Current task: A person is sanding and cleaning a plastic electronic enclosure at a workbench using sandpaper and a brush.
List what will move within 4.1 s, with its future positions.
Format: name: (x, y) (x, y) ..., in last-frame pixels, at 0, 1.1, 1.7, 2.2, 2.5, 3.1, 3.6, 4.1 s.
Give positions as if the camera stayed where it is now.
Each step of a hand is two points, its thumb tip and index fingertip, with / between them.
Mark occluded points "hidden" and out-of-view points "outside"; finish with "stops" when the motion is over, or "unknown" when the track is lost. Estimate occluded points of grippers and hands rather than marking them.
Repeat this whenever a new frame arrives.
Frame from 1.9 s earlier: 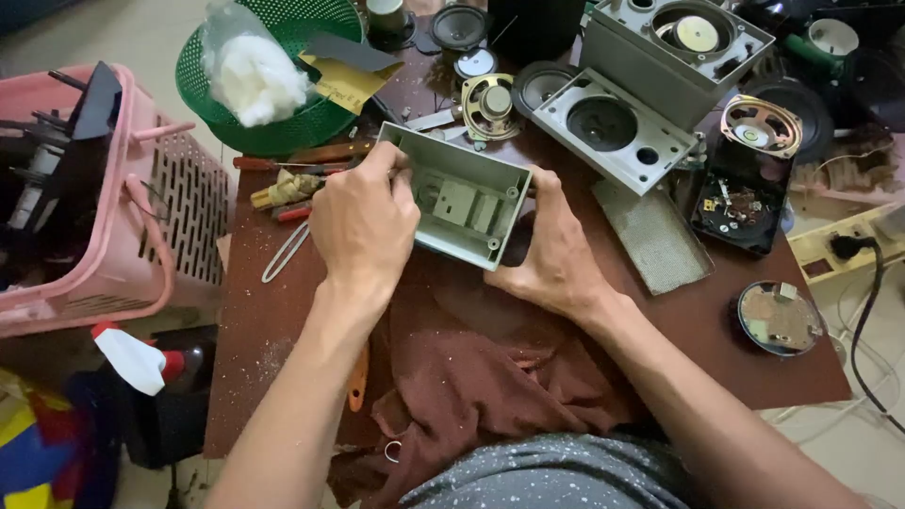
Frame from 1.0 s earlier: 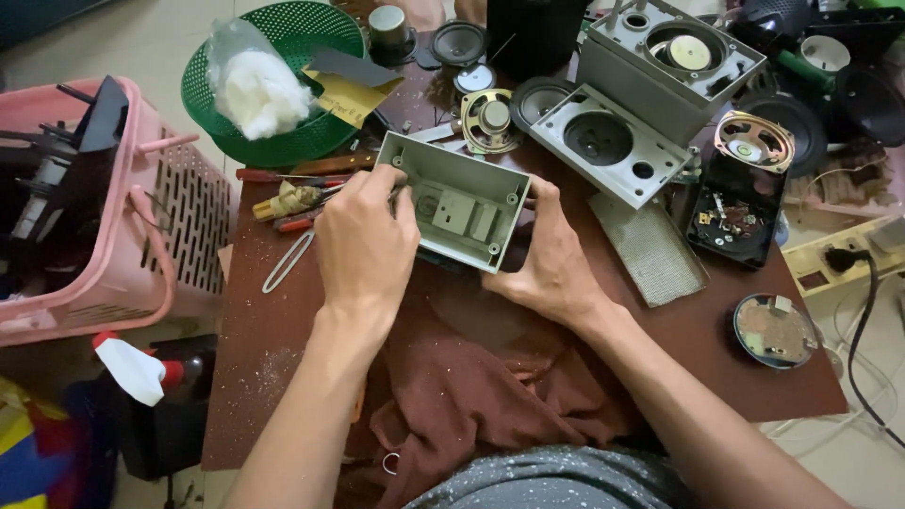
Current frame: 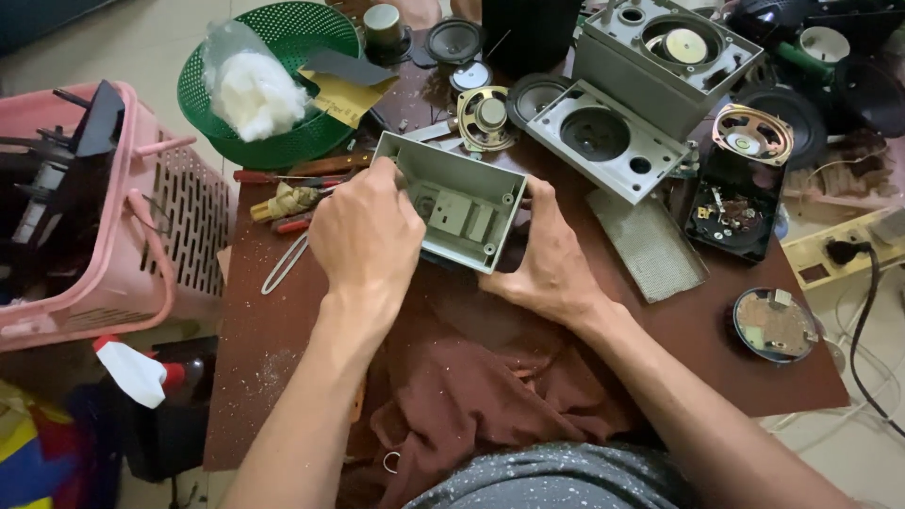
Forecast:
grey plastic enclosure: (451, 205) (438, 220) (443, 204) (450, 200) (450, 196) (454, 194) (453, 194) (444, 210)
metal tweezers: hidden hidden (366, 217) (343, 190) (363, 179) hidden hidden (355, 196)
left hand: (392, 201)/(395, 195) (389, 227)/(392, 217) (383, 217)/(386, 207) (362, 177)/(363, 168) (371, 168)/(380, 161) (386, 170)/(390, 163) (381, 167)/(386, 162) (372, 188)/(375, 179)
right hand: (487, 272)/(513, 175) (467, 279)/(499, 189) (477, 272)/(506, 171) (481, 267)/(512, 168) (477, 264)/(511, 170) (480, 264)/(515, 174) (474, 263)/(511, 172) (477, 272)/(502, 172)

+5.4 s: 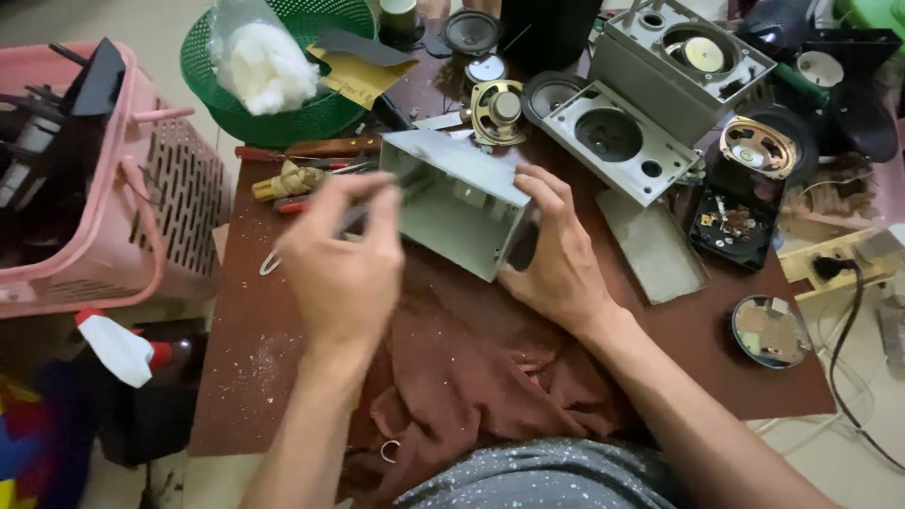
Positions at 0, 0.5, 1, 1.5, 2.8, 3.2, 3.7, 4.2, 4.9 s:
grey plastic enclosure: (455, 202) (461, 187) (463, 180) (465, 178) (459, 180) (458, 188) (451, 194) (447, 201) (444, 206)
left hand: (412, 208)/(421, 195) (431, 221)/(440, 210) (443, 214)/(452, 205) (438, 210)/(447, 204) (460, 229)/(467, 218) (448, 231)/(458, 223) (442, 243)/(451, 231) (438, 253)/(448, 238) (473, 288)/(487, 274)
right hand: (497, 254)/(516, 174) (484, 253)/(530, 160) (485, 246)/(533, 145) (488, 250)/(538, 149) (485, 247)/(531, 151) (484, 252)/(528, 154) (485, 259)/(522, 163) (484, 261)/(516, 171) (483, 264)/(512, 174)

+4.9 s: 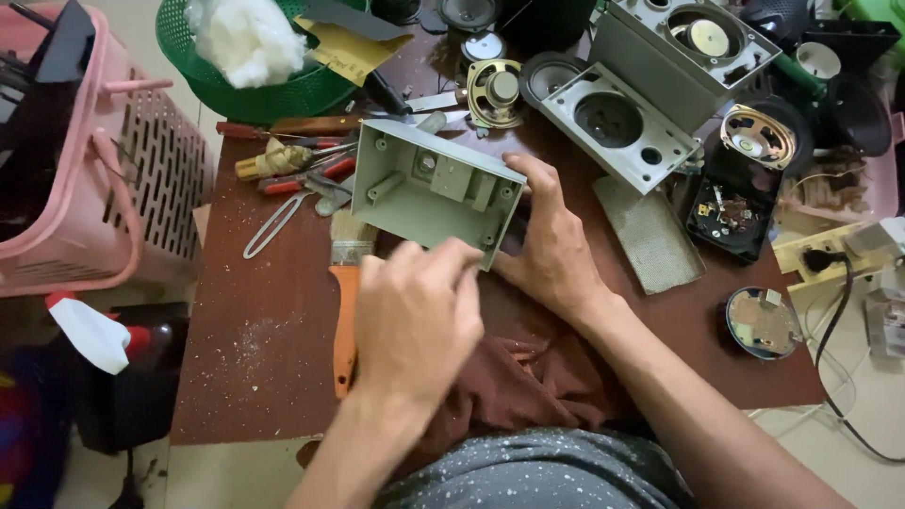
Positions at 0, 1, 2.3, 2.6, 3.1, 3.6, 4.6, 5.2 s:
metal tweezers: hidden (443, 267) (400, 203) (399, 204) hidden hidden hidden hidden
left hand: (468, 276)/(483, 262) (456, 274)/(468, 263) (420, 207)/(419, 193) (422, 210)/(417, 196) (420, 214)/(425, 198) (418, 217)/(425, 199) (452, 270)/(467, 261) (455, 275)/(464, 255)

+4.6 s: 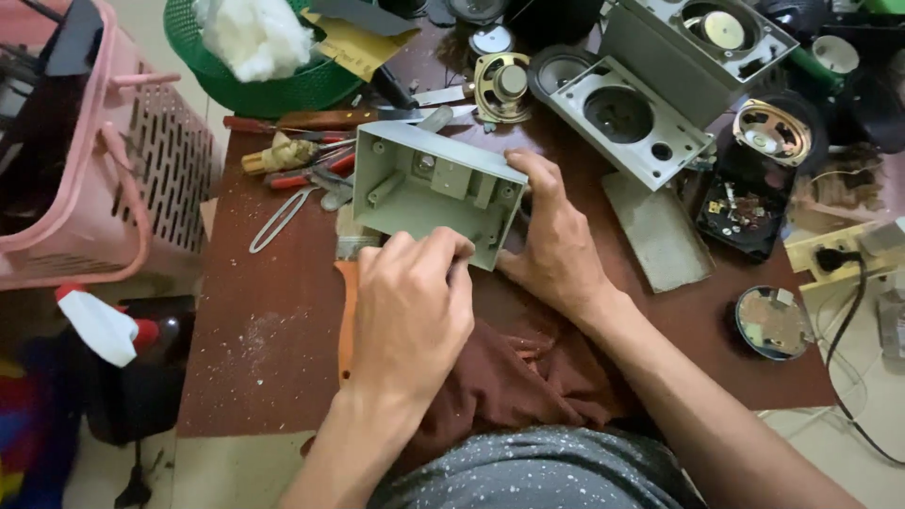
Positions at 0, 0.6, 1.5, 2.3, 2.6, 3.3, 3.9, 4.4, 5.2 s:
grey plastic enclosure: (440, 191) (439, 191) (438, 193) (524, 165) (520, 162) (527, 151) stops
metal tweezers: hidden hidden (423, 235) (404, 226) (413, 231) (460, 265) stops
yellow screwdriver with wrapped handle: (284, 153) (284, 153) (284, 153) (284, 153) (284, 153) (288, 156) (370, 200) (368, 191) (368, 191)
red and black pliers: (332, 164) (332, 164) (332, 164) (332, 164) (332, 164) (332, 164) (332, 164) (344, 166) (356, 166)
left hand: (457, 266)/(472, 257) (460, 271)/(469, 252) (427, 252)/(435, 239) (431, 255)/(427, 236) (475, 268)/(440, 234) (269, 198)/(249, 149) (379, 255)/(357, 216) (337, 197)/(318, 171) (344, 203)/(336, 190)
right hand: (480, 243)/(515, 157) (486, 243)/(511, 159) (482, 245)/(514, 156) (548, 239)/(605, 170) (526, 232)/(611, 149) (537, 223)/(623, 139) stops

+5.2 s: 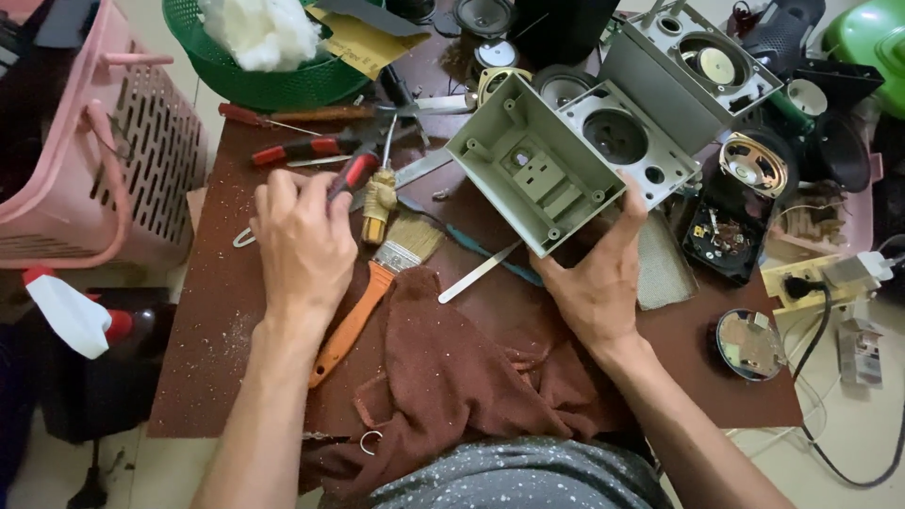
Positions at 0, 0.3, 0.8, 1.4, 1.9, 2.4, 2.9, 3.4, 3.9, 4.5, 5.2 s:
grey plastic enclosure: (536, 164) (535, 162) (534, 162) (553, 152) stops
orange-handled paintbrush: (379, 280) (379, 280) (379, 280) (346, 265) (370, 251) (392, 261) (297, 329) (285, 354) (330, 314) (484, 298) (281, 377)
brown cloth: (461, 373) (461, 373) (461, 373) (461, 373) (436, 386) (449, 366) (420, 377) (427, 379) (410, 386) (467, 403) (551, 351)
red and black pliers: (358, 165) (336, 148) (346, 160) stops
wooden-handled knife: (368, 112) (387, 90) (376, 96) stops
left hand: (342, 202)/(335, 189) (324, 176)/(314, 162) (393, 290)/(374, 270) (357, 281)/(359, 276) (377, 234)/(375, 249) (400, 242)/(391, 257) (301, 344)/(297, 353) (286, 370)/(305, 381) (320, 322)/(333, 319) (405, 276)/(402, 297) (502, 386)/(513, 381)
right hand: (533, 231)/(628, 161) (537, 231)/(629, 160) (535, 231)/(631, 165) (535, 230)/(665, 168) (389, 397)/(403, 378) (489, 300)/(530, 322) (457, 351)/(508, 348) (468, 308)/(529, 324) (468, 343)/(426, 302) (439, 310)/(439, 287) (246, 398)/(231, 377)

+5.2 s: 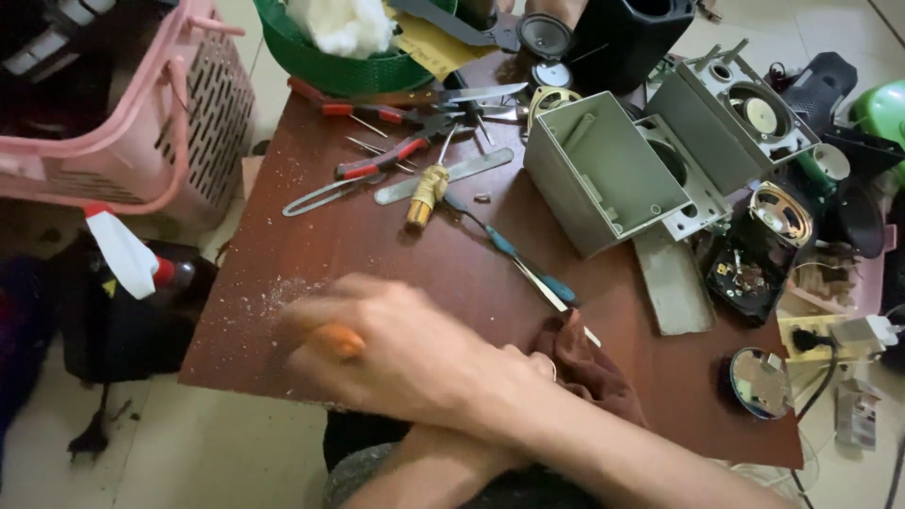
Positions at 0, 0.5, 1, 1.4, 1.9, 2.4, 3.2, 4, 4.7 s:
orange-handled paintbrush: (334, 344) (176, 395) (158, 418) (258, 341) (227, 381) (271, 333) (458, 269) (468, 323) (382, 281)
brown cloth: (573, 365) (563, 375) (561, 389) (579, 380) (567, 394) (572, 395) (586, 396) (486, 395) (473, 388)
left hand: (520, 392)/(530, 389) (531, 412)/(519, 407) (539, 409)/(527, 404) (539, 323)/(547, 334) (529, 323)/(540, 331) (531, 323)/(542, 328) (397, 237)/(403, 260) (463, 316)/(465, 315) (381, 274)/(366, 272)
right hand: (302, 357)/(288, 336) (173, 402)/(194, 400) (163, 441)/(172, 417) (257, 344)/(245, 316) (249, 350)/(181, 303) (280, 325)/(304, 315) (432, 280)/(445, 217) (526, 311)/(534, 305) (508, 300)/(534, 304)

